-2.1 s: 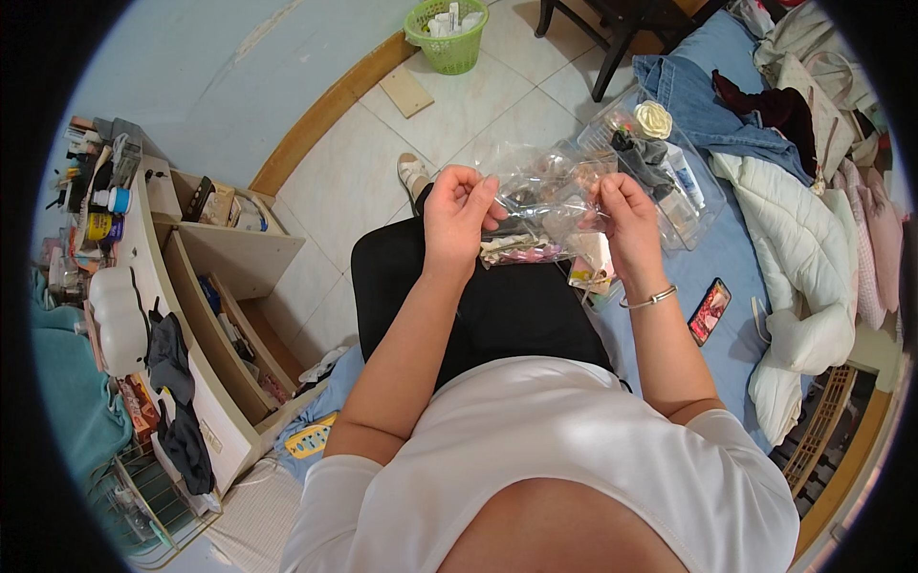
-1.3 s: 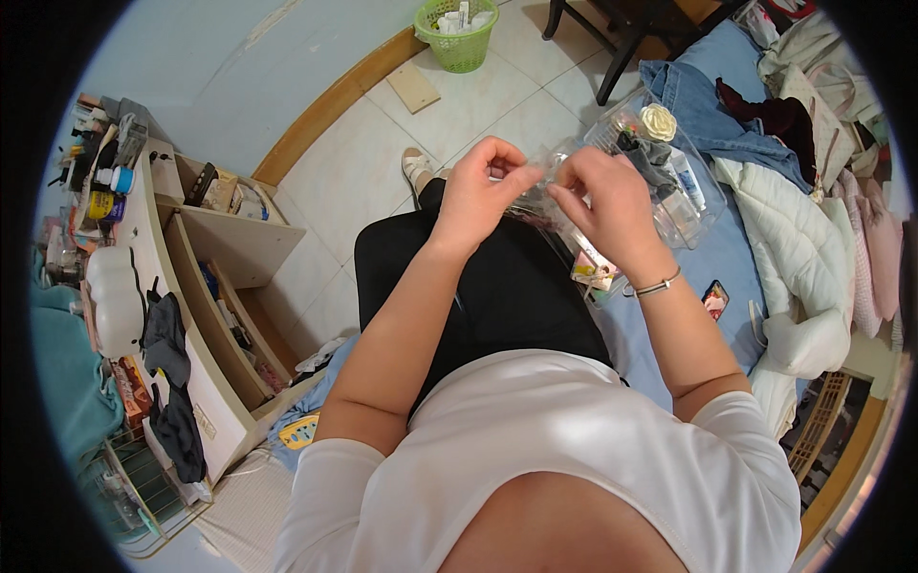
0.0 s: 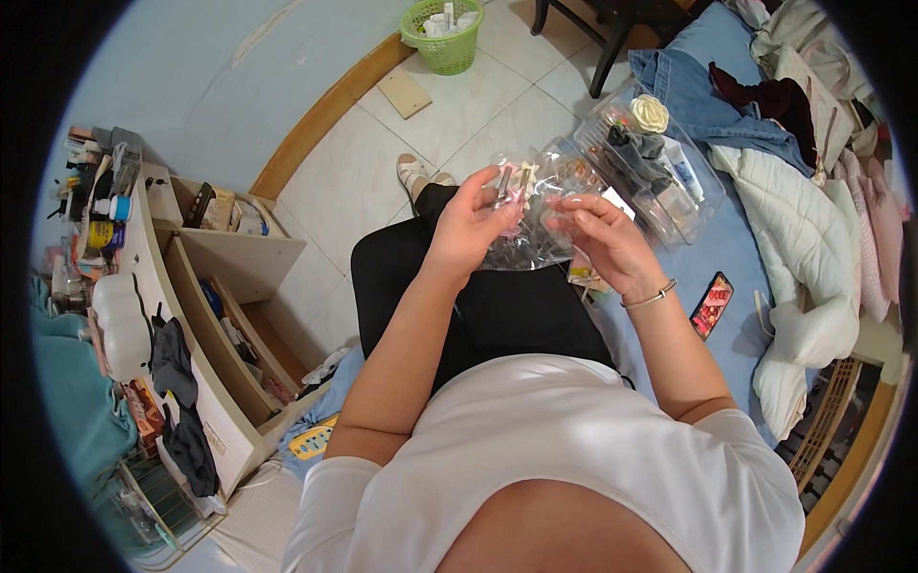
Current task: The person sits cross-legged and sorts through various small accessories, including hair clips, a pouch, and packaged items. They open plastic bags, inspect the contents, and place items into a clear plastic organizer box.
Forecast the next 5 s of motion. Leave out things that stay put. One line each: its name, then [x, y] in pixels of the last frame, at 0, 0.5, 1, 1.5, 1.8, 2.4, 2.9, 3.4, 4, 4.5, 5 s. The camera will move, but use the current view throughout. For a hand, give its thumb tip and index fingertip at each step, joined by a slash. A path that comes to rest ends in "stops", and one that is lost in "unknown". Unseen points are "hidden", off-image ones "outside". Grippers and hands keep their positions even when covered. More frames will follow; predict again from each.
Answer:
left hand: [512, 205]/[502, 174] [502, 205]/[509, 184] [507, 213]/[513, 198] [470, 198]/[484, 188] [460, 202]/[475, 192] [479, 204]/[496, 197] [470, 201]/[488, 198] stops
right hand: [579, 213]/[567, 203] [566, 226]/[554, 205] [565, 229]/[555, 211] [596, 201]/[580, 196] [598, 197]/[585, 187] [586, 194]/[581, 177] [605, 177]/[596, 155] [583, 206]/[580, 173] [591, 199]/[588, 169] [593, 200]/[596, 175] [589, 206]/[592, 186]

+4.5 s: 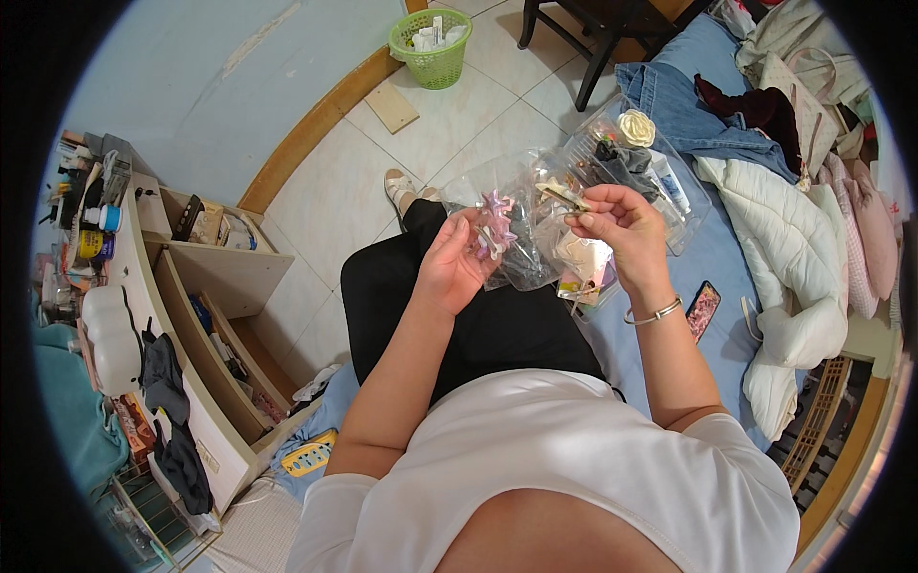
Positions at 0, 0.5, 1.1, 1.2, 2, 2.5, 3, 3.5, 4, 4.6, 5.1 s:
clear plastic bag of star hair clips: [516, 219] [511, 219] [511, 237] [512, 238] [484, 222] [503, 219] [526, 252] [515, 238] [515, 254] [507, 253] [507, 234]
left hand: [463, 220]/[476, 212] [460, 220]/[477, 211] [484, 238]/[498, 216] [484, 236]/[500, 214] [454, 230]/[475, 206] [468, 229]/[453, 184] [487, 241]/[482, 234] [480, 204]/[481, 198] [472, 204]/[480, 187] [455, 211]/[473, 203] [475, 211]/[471, 183]
right hand: [583, 216]/[585, 191] [578, 222]/[581, 202] [540, 274]/[528, 242] [541, 275]/[534, 238] [542, 239]/[548, 205] [547, 230]/[538, 217] [591, 185]/[580, 188] [581, 191]/[572, 191] [583, 189]/[578, 180] [599, 208]/[585, 205] [581, 219]/[579, 202]

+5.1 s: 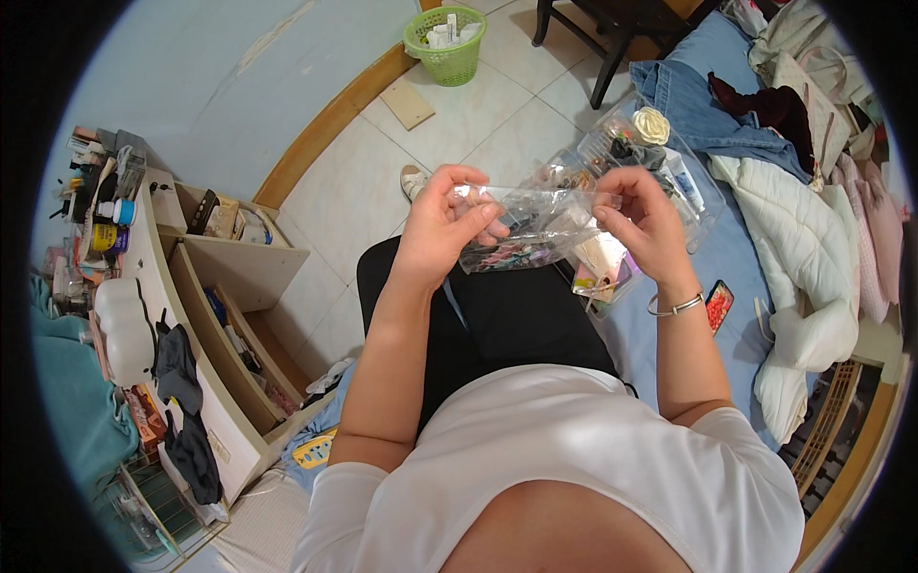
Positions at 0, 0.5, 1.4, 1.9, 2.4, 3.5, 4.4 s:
clear plastic bag of star hair clips: [524, 229] [511, 265] [494, 280] [497, 273] [522, 225] [614, 234] [725, 233]
left hand: [492, 206]/[489, 179] [477, 227]/[477, 217] [455, 279]/[458, 273] [458, 267]/[452, 264] [450, 189]/[483, 200] [578, 204]/[574, 199] [529, 225]/[528, 220]
right hand: [597, 215]/[595, 198] [562, 224]/[560, 221] [526, 276]/[532, 266] [531, 268]/[534, 250] [571, 222]/[572, 202] [662, 260]/[652, 249] [715, 332]/[711, 319]

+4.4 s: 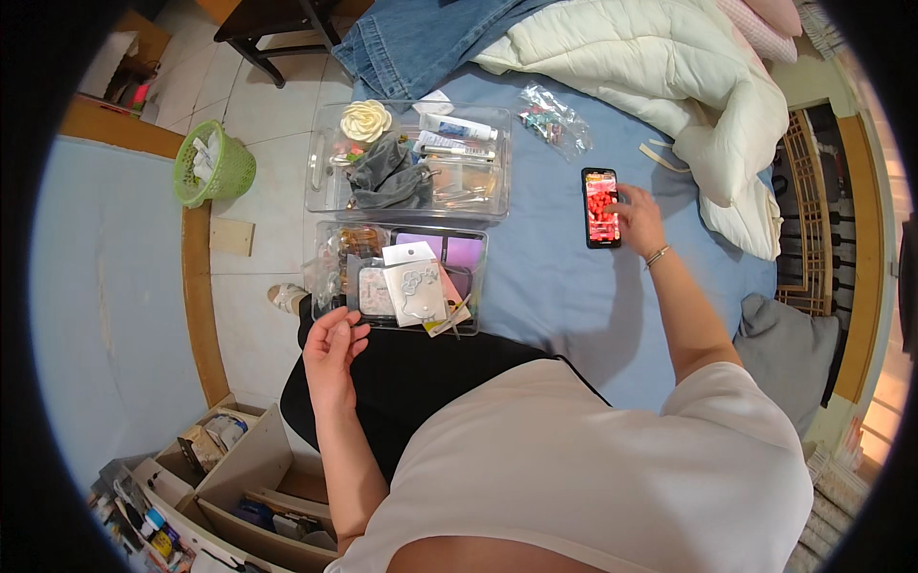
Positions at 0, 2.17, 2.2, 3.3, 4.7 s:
gray velvet drawstring pouch: [387, 178] [347, 256] [343, 263] [347, 302] [341, 286]
gray velvet drawstring pouch: hidden [355, 268] [352, 277] [354, 317] hidden
left hand: [343, 322]/[344, 310] [312, 288]/[319, 255] [296, 292]/[315, 262] [319, 319]/[311, 299] [306, 325]/[311, 307]
right hand: [622, 214]/[608, 205] [348, 240]/[329, 204] [344, 239]/[324, 211] [355, 313]/[334, 308] [351, 227]/[337, 236]

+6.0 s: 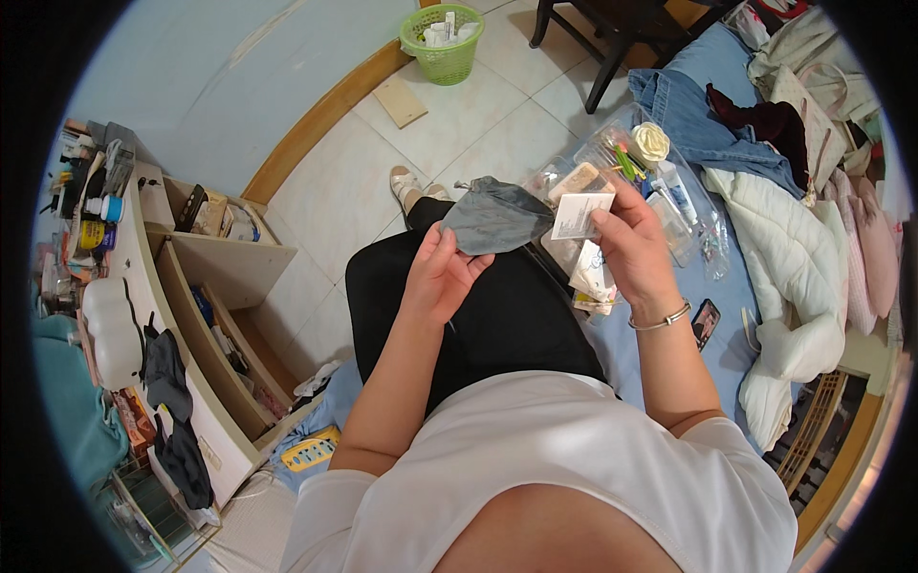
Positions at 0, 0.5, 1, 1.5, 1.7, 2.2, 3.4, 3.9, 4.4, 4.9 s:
gray velvet drawstring pouch: [495, 216] [499, 239] [514, 255] [519, 268] [523, 271] [506, 276] [525, 302] [520, 329] stops
gray velvet drawstring pouch: hidden hidden [631, 248] [631, 248] [631, 248] [631, 248] [619, 239] [548, 261] [543, 263] [537, 281]
small white jewelry card: [581, 216] [547, 237] [517, 255] [520, 272] [524, 270] hidden hidden hidden hidden hidden
left hand: [447, 227]/[462, 215] [459, 240]/[471, 229] [502, 266]/[496, 245] [503, 273]/[501, 266] [515, 277]/[512, 265] [511, 262]/[506, 254] [508, 271]/[501, 270] [537, 287]/[533, 237] [524, 287]/[534, 244] [526, 300]/[537, 263]
right hand: [596, 209]/[586, 174] [557, 244]/[553, 223] [540, 263]/[544, 262] [548, 280]/[546, 277] [552, 280]/[551, 274] [537, 294]/[537, 290] [637, 256]/[637, 243] [561, 308]/[557, 299] [562, 313]/[552, 273] [569, 316]/[560, 302]

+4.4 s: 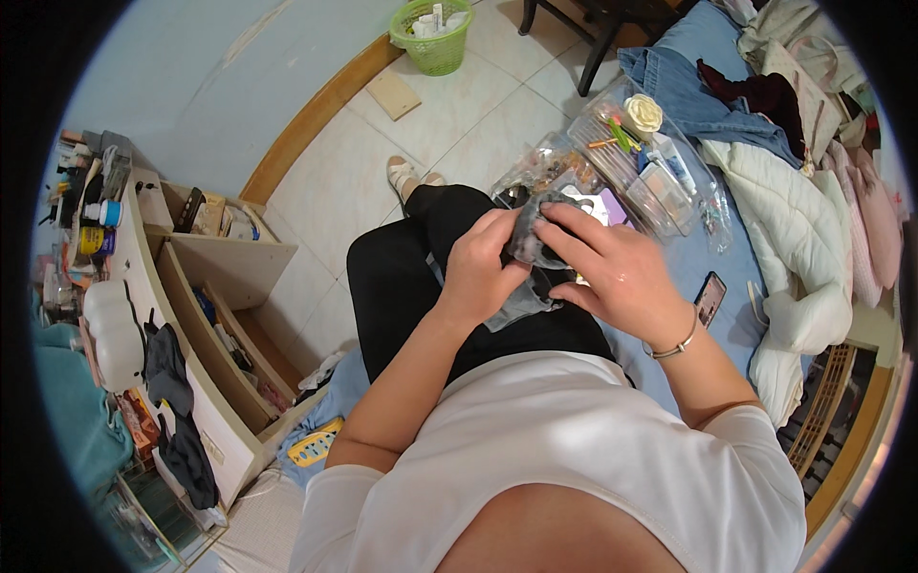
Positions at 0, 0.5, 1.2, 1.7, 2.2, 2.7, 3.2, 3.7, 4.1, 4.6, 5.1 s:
gray velvet drawstring pouch: [516, 302] [516, 302] [516, 302] [516, 302] [516, 302] [564, 242] [573, 225] [577, 207] [586, 185] [591, 216] [545, 225]
gray velvet drawstring pouch: [541, 232] [536, 253] [551, 254] [555, 268] [554, 243] [556, 210] [562, 196] [554, 200] [531, 203] [510, 194] [520, 184]
left hand: [523, 258]/[530, 213] [526, 272]/[534, 233] [523, 254]/[530, 232] [557, 231]/[565, 211] [572, 266]/[554, 193] [561, 201]/[557, 192] [567, 212]/[555, 184] [550, 219]/[537, 193] [521, 199]/[505, 195] [513, 201]/[508, 182] [519, 201]/[513, 180]
right hand: [563, 280]/[549, 236] [571, 285]/[561, 270] [562, 264]/[565, 231] [560, 264]/[535, 251] [571, 250]/[569, 223] [621, 179]/[614, 179] [609, 180]/[598, 179] [608, 180]/[597, 174] [615, 181]/[606, 170] [628, 184]/[613, 165] [563, 205]/[571, 186]

